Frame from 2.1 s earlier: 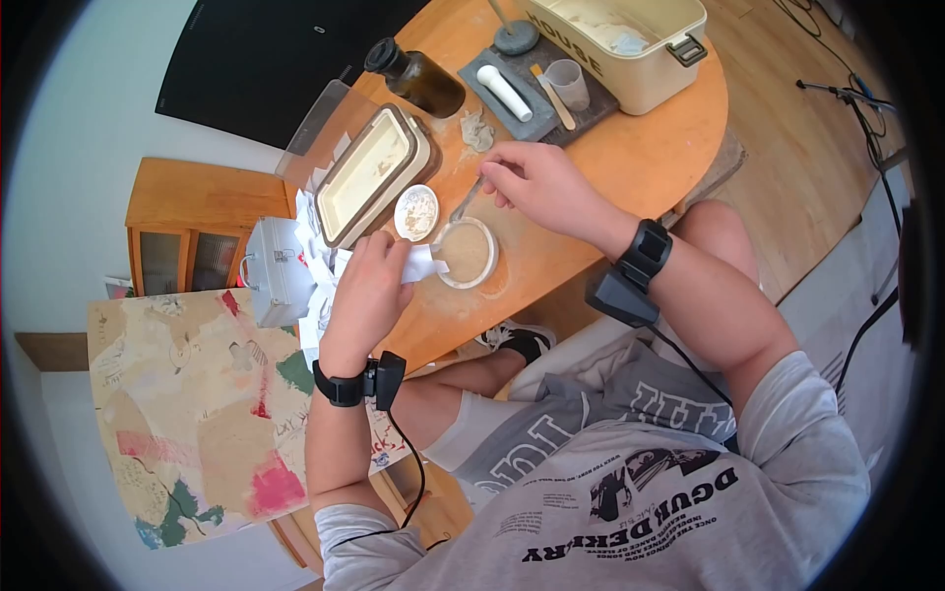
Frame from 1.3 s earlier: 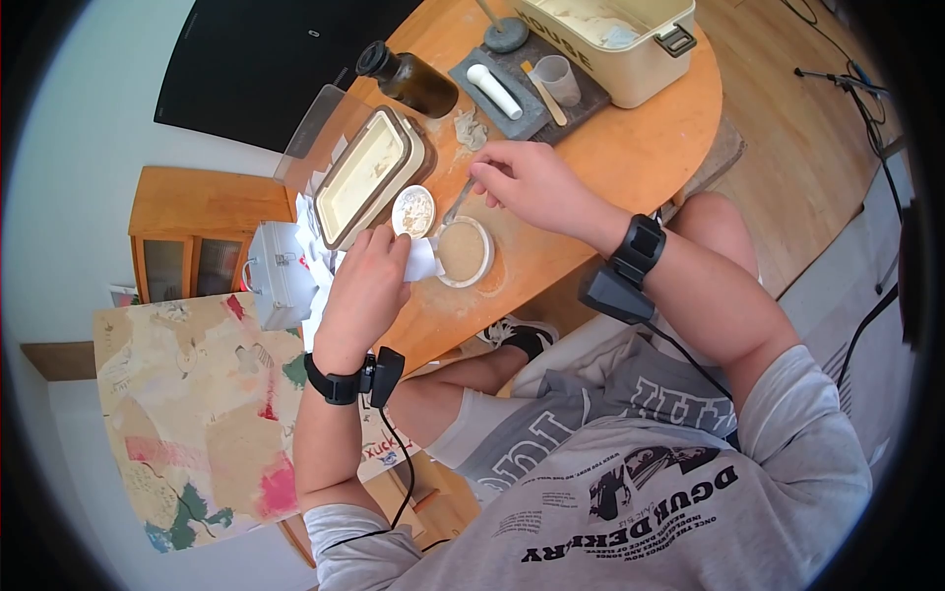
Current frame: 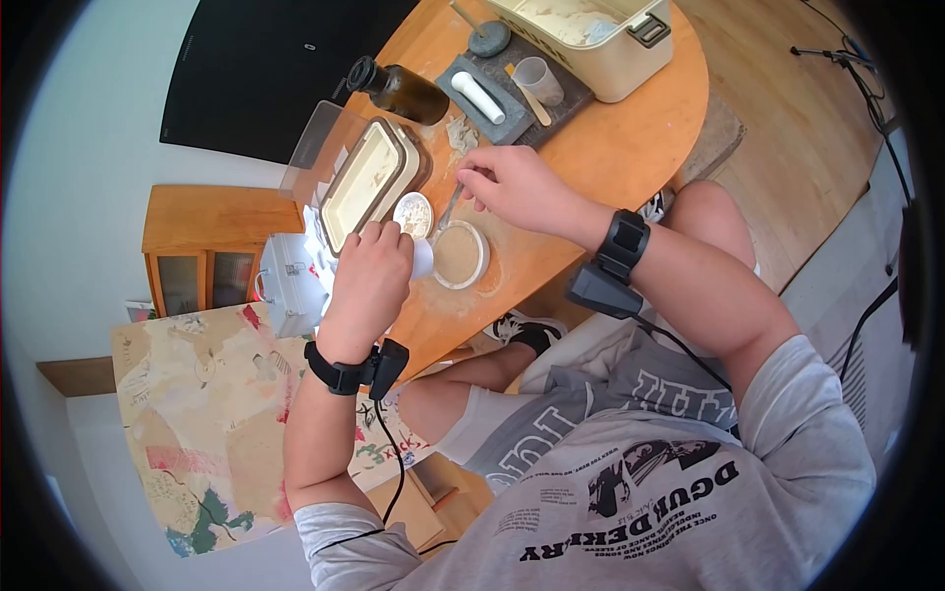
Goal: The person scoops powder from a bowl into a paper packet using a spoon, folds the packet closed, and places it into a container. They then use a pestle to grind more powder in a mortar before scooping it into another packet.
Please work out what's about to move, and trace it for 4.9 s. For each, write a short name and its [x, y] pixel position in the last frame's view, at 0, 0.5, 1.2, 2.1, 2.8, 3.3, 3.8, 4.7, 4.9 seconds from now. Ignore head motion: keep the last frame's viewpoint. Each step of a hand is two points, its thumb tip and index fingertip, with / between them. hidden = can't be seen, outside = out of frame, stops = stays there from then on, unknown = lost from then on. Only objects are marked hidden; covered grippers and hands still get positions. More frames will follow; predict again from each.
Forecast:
white paper packet: [421, 259] [421, 258] [402, 264] [358, 274] [366, 270] [343, 276] [349, 276] stops
metal spoon: [452, 204] [452, 205] [455, 207] [387, 222] [390, 230] stops
white ceramic pestle: [478, 98] [478, 98] [478, 98] [478, 98] [466, 92] [455, 67] [429, 203] [450, 218] [462, 205]
left hand: [391, 276]/[400, 249] [392, 274]/[399, 250] [385, 288]/[384, 255] [375, 286]/[346, 275] [383, 285]/[353, 271] [343, 288]/[344, 262] [339, 283]/[353, 262] stops
right hand: [462, 173]/[463, 185] [464, 173]/[464, 184] [465, 176]/[467, 185] [405, 183]/[410, 186] [481, 118]/[470, 96] [430, 83]/[451, 72] [406, 216]/[417, 206] [427, 228]/[437, 221] [439, 217]/[448, 211]

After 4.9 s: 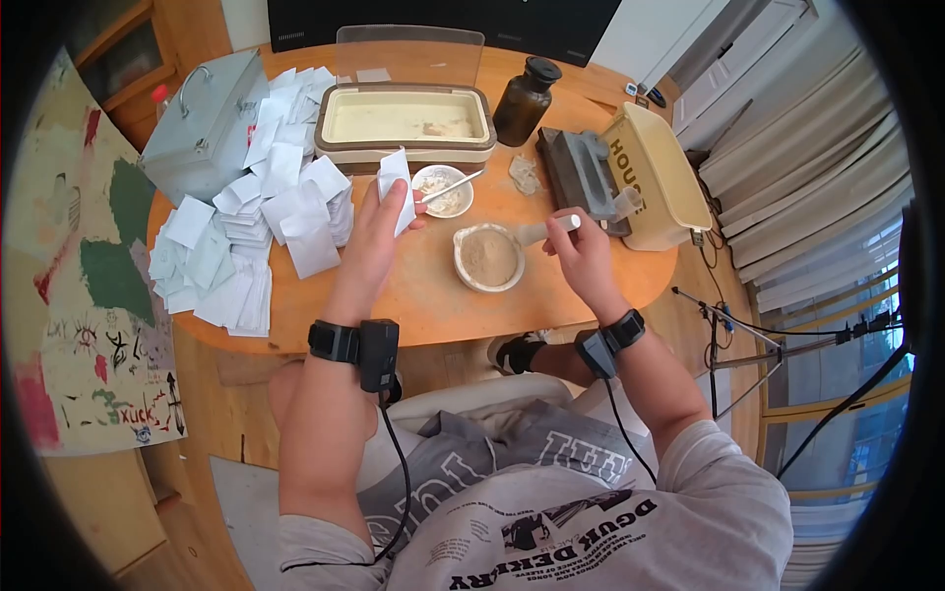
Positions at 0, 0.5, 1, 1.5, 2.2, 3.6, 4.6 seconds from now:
white ceramic pestle: [548, 229] [544, 237] [508, 208] [485, 215] [479, 234] [522, 267] [546, 250]
left hand: [396, 181]/[408, 176] [374, 175]/[411, 174] [363, 177]/[407, 173] [368, 174]/[411, 172] [374, 174]/[416, 176] [382, 183]/[419, 188] [391, 186]/[424, 190]
right hand: [548, 223]/[548, 225] [550, 232]/[549, 234] [511, 203]/[512, 203] [486, 209]/[491, 206] [481, 234]/[484, 223] [521, 275]/[522, 262] [546, 253]/[545, 248]

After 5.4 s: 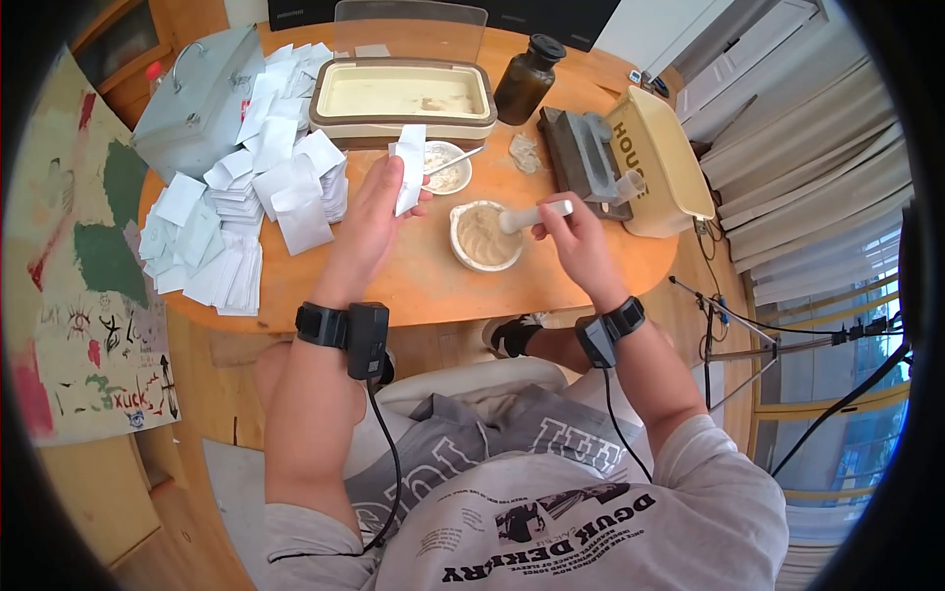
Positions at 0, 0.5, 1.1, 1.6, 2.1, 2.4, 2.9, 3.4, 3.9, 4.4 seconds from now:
white ceramic pestle: [534, 216] [519, 188] [489, 183] [481, 213] [494, 248] [513, 255] [535, 225] [516, 189] [475, 202] [512, 211]
right hand: [548, 206]/[543, 208] [521, 177]/[523, 185] [482, 179]/[497, 181] [471, 214]/[484, 209] [493, 261]/[497, 244] [513, 269]/[518, 249] [538, 224]/[539, 220] [519, 180]/[523, 187] [471, 196]/[485, 191] [507, 214]/[512, 207]

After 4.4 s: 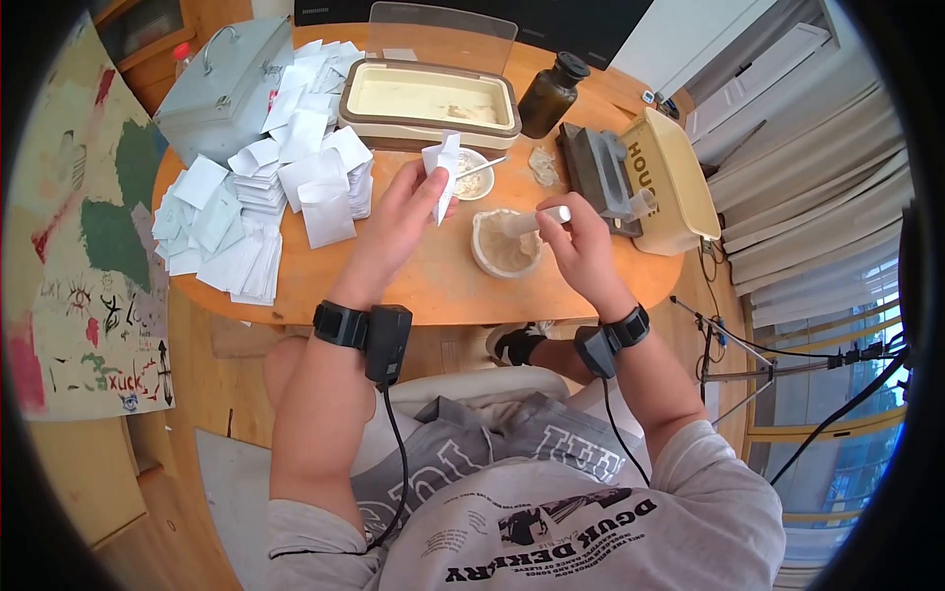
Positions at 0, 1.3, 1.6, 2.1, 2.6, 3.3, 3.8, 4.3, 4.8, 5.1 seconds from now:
white ceramic pestle: [536, 220] [518, 216] [519, 230] [535, 249] [554, 221] [517, 207] [510, 211] [515, 238] [540, 251] [552, 245]
left hand: [435, 170]/[448, 170] [434, 173]/[448, 172] [436, 172]/[449, 171] [436, 173]/[451, 172] [436, 174]/[450, 172] [414, 162]/[449, 168] [414, 162]/[447, 167] [429, 167]/[453, 166] [447, 187]/[449, 165] [451, 192]/[447, 163]
right hand: [532, 222]/[536, 217] [521, 212]/[526, 208] [516, 229]/[521, 222] [541, 248]/[544, 240] [555, 216]/[557, 216] [520, 194]/[528, 195] [505, 206]/[515, 207] [509, 245]/[513, 237] [542, 255]/[543, 247] [560, 242]/[558, 238]

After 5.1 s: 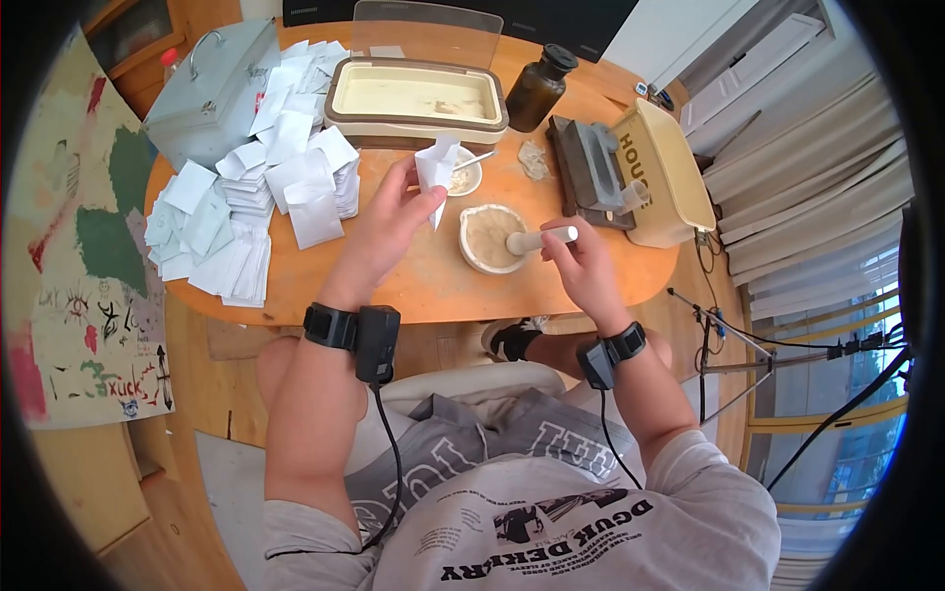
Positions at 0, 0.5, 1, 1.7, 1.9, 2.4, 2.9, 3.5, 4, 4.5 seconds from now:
white ceramic pestle: [540, 239] [543, 215] [552, 216] [544, 242] [544, 244] [542, 209] [515, 202] [492, 229] [525, 248] [534, 220]
right hand: [548, 237]/[547, 233] [551, 207]/[548, 208] [556, 208]/[555, 209] [549, 238]/[547, 237] [542, 242]/[540, 240] [545, 201]/[545, 207] [514, 195]/[516, 197] [490, 231]/[494, 222] [522, 253]/[524, 243] [538, 214]/[537, 214]

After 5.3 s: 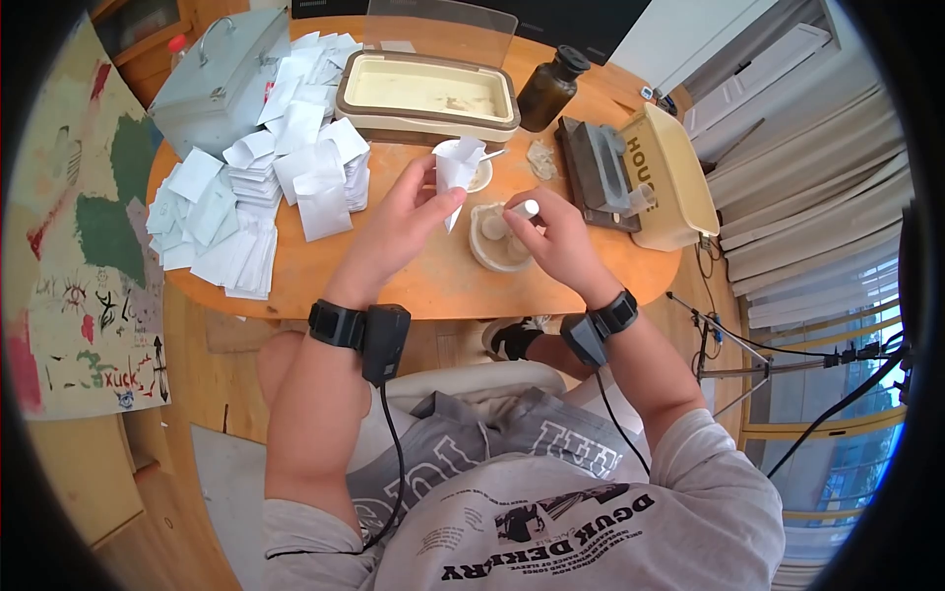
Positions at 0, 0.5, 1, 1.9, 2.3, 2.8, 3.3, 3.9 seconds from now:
white ceramic pestle: [509, 219] [532, 239] [533, 215] [541, 221] [521, 207] [535, 233] [532, 209] [521, 234]
right hand: [505, 219]/[509, 214] [532, 241]/[534, 235] [534, 210]/[534, 208] [540, 216]/[540, 213] [520, 205]/[522, 201] [535, 231]/[536, 228] [535, 202]/[536, 203] [518, 233]/[519, 227]

